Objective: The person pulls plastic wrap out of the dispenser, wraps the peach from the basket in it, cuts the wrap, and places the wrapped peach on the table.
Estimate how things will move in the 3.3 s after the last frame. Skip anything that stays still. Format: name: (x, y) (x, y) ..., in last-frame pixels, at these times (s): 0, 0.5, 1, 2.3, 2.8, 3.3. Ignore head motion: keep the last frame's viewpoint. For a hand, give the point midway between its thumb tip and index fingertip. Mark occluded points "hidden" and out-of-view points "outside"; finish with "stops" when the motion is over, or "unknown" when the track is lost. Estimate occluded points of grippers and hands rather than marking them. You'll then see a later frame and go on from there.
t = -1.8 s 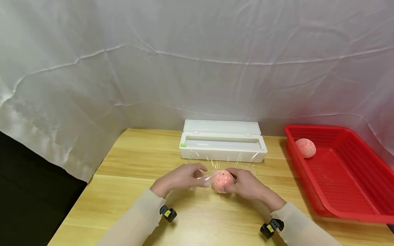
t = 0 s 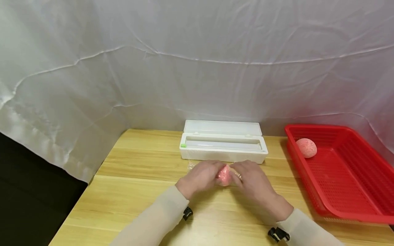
pink and yellow peach: (225, 176) (223, 172) (222, 168) stops
clear plastic wrap sheet: (224, 171) (223, 169) (222, 165) (221, 165) (216, 166) (211, 167)
left hand: (226, 173) (225, 168) (222, 169) (219, 165) (204, 155) (187, 146)
right hand: (231, 170) (223, 172) (223, 167) (223, 168) (220, 163) (209, 149)

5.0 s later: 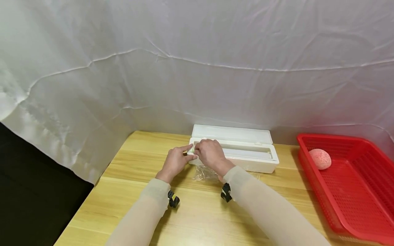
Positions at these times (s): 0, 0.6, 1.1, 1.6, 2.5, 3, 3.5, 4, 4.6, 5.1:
green cutter slider: (195, 152) (196, 152) (202, 152) (205, 153) (214, 154) (222, 154) (228, 155) (230, 155) (237, 156) (245, 157)
right hand: (196, 152) (197, 152) (203, 153) (205, 153) (215, 154) (221, 154) (229, 155) (231, 155) (237, 156) (246, 157)

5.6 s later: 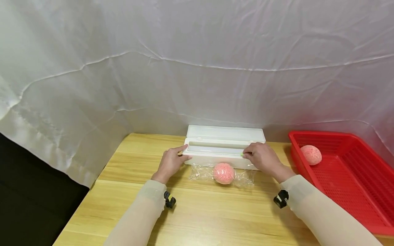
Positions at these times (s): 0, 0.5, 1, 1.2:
green cutter slider: hidden (249, 155) (255, 156) (260, 156)

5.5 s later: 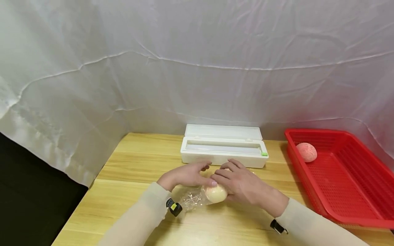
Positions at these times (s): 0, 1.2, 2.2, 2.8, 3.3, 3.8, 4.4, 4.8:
clear plastic wrap sheet: hidden (220, 185) (221, 184) (220, 182) (221, 184) (221, 183) (226, 177) (226, 179)

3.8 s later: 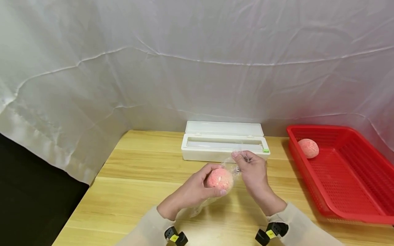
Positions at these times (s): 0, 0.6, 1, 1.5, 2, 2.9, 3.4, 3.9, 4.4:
pink and yellow peach: (220, 182) (223, 179) (226, 180) (227, 179) (223, 181) (213, 170) (219, 172) (216, 175) (215, 176)
clear plastic wrap sheet: (222, 180) (227, 175) (228, 177) (228, 177) (226, 180) (215, 168) (220, 166) (216, 170) (215, 171)
left hand: (226, 179) (226, 176) (229, 178) (229, 179) (230, 177) (209, 155) (216, 154) (220, 156) (213, 158)
right hand: (234, 155) (232, 160) (229, 162) (234, 162) (228, 165) (233, 158) (221, 161) stops

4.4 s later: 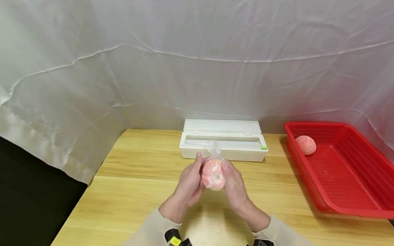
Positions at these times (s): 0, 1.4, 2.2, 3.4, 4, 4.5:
pink and yellow peach: (214, 174) (215, 168) (215, 166) (215, 167) (214, 171) (217, 170)

